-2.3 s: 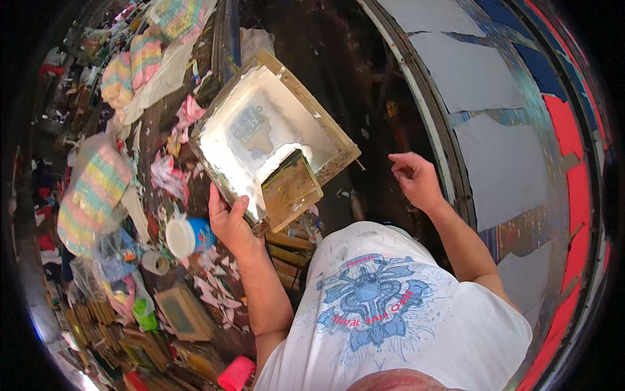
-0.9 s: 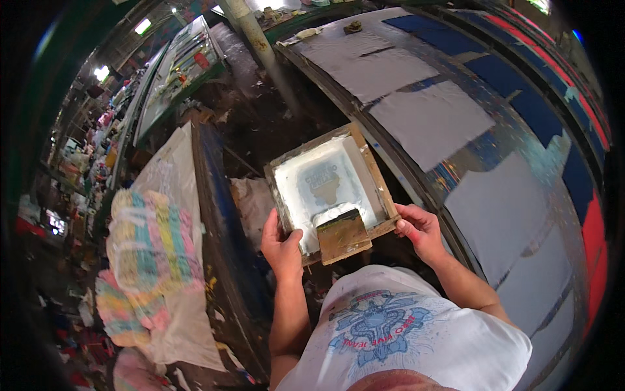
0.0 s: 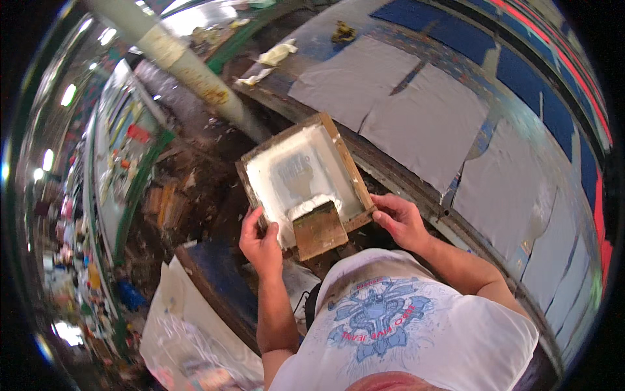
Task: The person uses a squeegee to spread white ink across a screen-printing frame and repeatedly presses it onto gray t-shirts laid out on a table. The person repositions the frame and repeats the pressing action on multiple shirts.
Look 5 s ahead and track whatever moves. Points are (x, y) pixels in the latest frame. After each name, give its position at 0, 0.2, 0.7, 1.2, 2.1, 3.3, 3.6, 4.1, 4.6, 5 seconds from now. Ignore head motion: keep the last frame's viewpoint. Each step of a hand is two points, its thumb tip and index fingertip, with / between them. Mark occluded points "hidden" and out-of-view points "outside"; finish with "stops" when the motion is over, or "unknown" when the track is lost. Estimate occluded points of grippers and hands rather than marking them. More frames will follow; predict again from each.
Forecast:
wooden screen-printing frame: (305, 183) (311, 134) (329, 82) (348, 105) (344, 111) (345, 105) (346, 105) (343, 105) stops
wooden squeegee: (318, 231) (314, 182) (314, 114) (326, 123) (326, 126) (323, 125) (321, 124) (323, 123) (323, 114) (326, 112)
left hand: (274, 226)/(260, 208) (273, 171)/(264, 150) (290, 96)/(294, 84) (318, 107)/(322, 100) (317, 107)/(320, 101) (312, 111)/(318, 100) (310, 109)/(315, 101) (315, 113)/(319, 105) (317, 108)/(325, 95) (323, 99)/(348, 79)
right hand: (373, 216)/(368, 200) (369, 182)/(369, 167) (350, 138)/(360, 127) (348, 150)/(361, 148) (356, 158)/(364, 148) (340, 148)/(350, 141) (339, 148)/(348, 139) (341, 149)/(347, 132) (332, 140)/(327, 123) (339, 130)/(335, 117)

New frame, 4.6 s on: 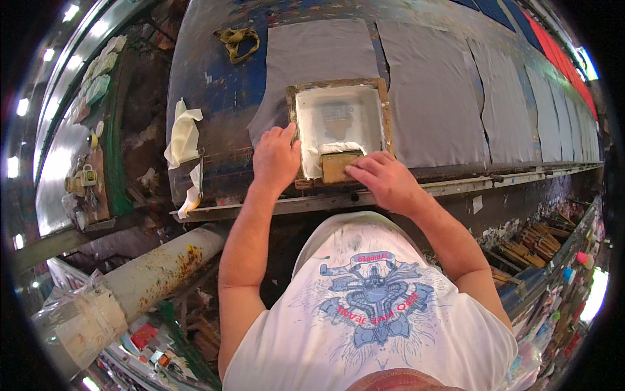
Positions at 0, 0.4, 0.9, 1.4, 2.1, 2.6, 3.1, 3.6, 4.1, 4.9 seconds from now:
wooden squeegee: (342, 166) (345, 161) (349, 160) (346, 144) (341, 101) (338, 123) (343, 168) (347, 171) (347, 174) (346, 181)
left hand: (298, 148)/(290, 124) (294, 132)/(305, 83) (294, 135)/(313, 85) (295, 134)/(313, 86) (294, 136)/(313, 87) (293, 135)/(313, 86) (291, 135)/(313, 86) (288, 136)/(310, 87) (291, 129)/(282, 102) (298, 155)/(284, 143)
right hand: (369, 183)/(350, 170) (369, 166)/(351, 155) (376, 167)/(356, 154) (372, 157)/(353, 144) (352, 102)/(342, 94) (358, 132)/(337, 122) (363, 185)/(342, 170) (384, 137)/(373, 119) (345, 72)/(345, 72) (338, 66)/(338, 68)

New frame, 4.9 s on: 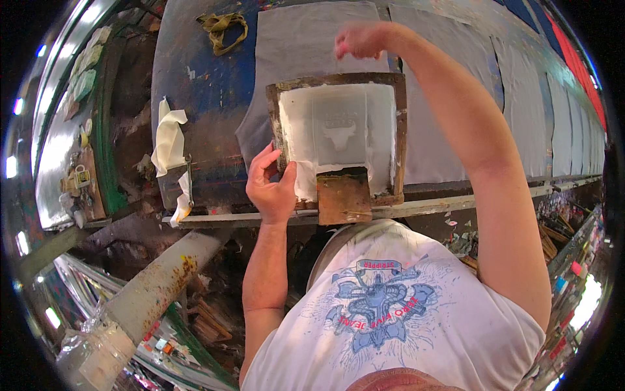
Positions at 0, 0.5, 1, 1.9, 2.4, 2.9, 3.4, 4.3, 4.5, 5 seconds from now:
wooden screen-printing frame: (339, 140) (219, 137) (299, 113) (455, 134) (458, 136) (450, 133) (459, 137) stops
wooden squeegee: (344, 196) (235, 203) (311, 191) (461, 182) (462, 180) (477, 182) (476, 169) (480, 124) (480, 116) (470, 171)
left hand: (292, 163)/(277, 150) (184, 190)/(167, 185) (239, 165)/(215, 156) (408, 149)/(406, 137) (406, 145)/(403, 138) (412, 148)/(413, 124) (427, 152)/(429, 126) (427, 152)/(427, 127) (425, 153)/(424, 129) (427, 148)/(425, 126)
right hand: (341, 57)/(340, 58) (411, 101)/(406, 91) (403, 208)/(410, 171) (480, 194)/(488, 170) (483, 190)/(490, 166) (475, 203)/(475, 190) (489, 178)/(480, 165) (480, 127)/(471, 115) (477, 116)/(464, 105) (473, 182)/(465, 170)

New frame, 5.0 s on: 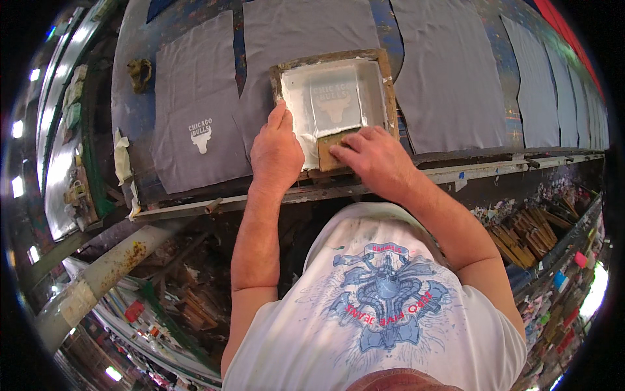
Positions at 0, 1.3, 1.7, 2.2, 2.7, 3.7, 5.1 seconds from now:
wooden screen-printing frame: (335, 111) (330, 112) (328, 99) (456, 94) (466, 102) (470, 106) (470, 106)
wooden squeegee: (340, 150) (342, 168) (336, 165) (459, 152) (458, 148) (472, 146) (468, 143)
left hand: (288, 133)/(287, 111) (289, 144)/(285, 131) (271, 140)/(265, 127) (413, 123)/(417, 109) (412, 121)/(412, 113) (426, 123)/(425, 102) (426, 112)/(420, 95)
right hand: (354, 162)/(336, 149) (390, 164)/(391, 141) (393, 158)/(393, 136) (490, 149)/(491, 132) (495, 152)/(497, 136) (482, 164)/(477, 149) (478, 159)/(470, 144)

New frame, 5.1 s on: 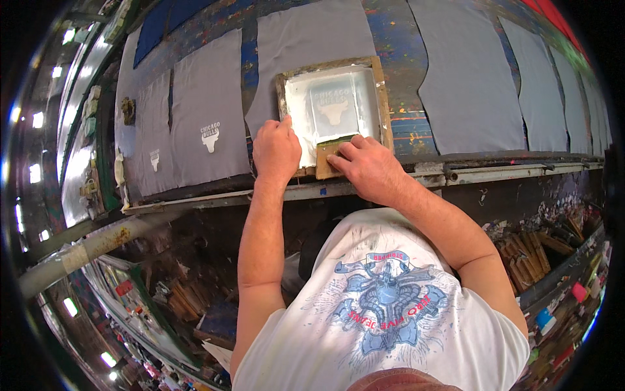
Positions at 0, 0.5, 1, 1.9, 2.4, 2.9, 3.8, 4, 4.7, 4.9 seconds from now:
wooden screen-printing frame: (334, 115) (334, 116) (331, 112) (483, 104) (483, 106) (471, 103) (485, 108) stops
wooden squeegee: (338, 157) (344, 160) (341, 165) (487, 149) (487, 149) (497, 148) (486, 84) (487, 96) (495, 144) (507, 146)
left hand: (289, 133)/(287, 117) (299, 144)/(290, 119) (293, 147)/(289, 131) (437, 125)/(437, 114) (430, 126)/(429, 120) (437, 128)/(433, 107) (448, 120)/(448, 101) stops
right hand: (351, 174)/(336, 158) (385, 151)/(390, 125) (381, 168)/(384, 144) (508, 154)/(509, 138) (507, 153)/(508, 137) (507, 164)/(513, 144) (496, 86)/(485, 74) (494, 102)/(483, 91) (496, 160)/(491, 147) (508, 128)/(504, 106)

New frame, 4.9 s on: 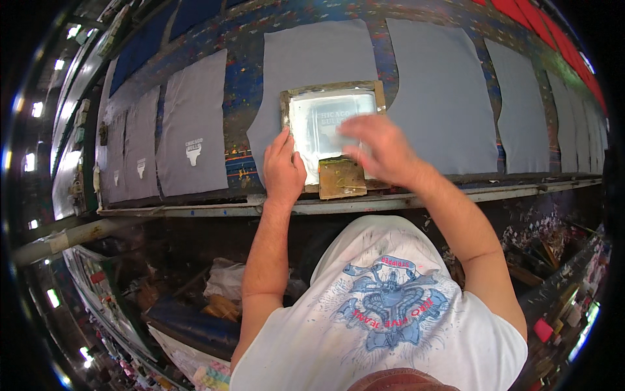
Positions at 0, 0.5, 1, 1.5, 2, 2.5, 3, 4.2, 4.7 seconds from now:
wooden screen-printing frame: (336, 134) (339, 138) (338, 138) (337, 125) (339, 129) (339, 128) (344, 126) (354, 129) (354, 129)
wooden squeegee: (342, 177) (343, 178) (342, 181) (347, 174) (344, 176) (345, 175) (348, 172) (345, 100) (351, 137)
left hand: (295, 154)/(292, 138) (301, 158)/(294, 141) (298, 163)/(292, 152) (291, 155)/(281, 144) (299, 149)/(295, 134) (300, 149)/(297, 139) (302, 146)/(298, 140) (314, 148)/(311, 126) (313, 146)/(311, 125)
right hand: (345, 155)/(341, 131) (309, 75)/(328, 80) (311, 60)/(327, 70) (422, 132)/(407, 118) (407, 170)/(395, 145) (405, 172)/(391, 147) (399, 168)/(391, 146) (368, 103)/(349, 91) (366, 145)/(348, 136)

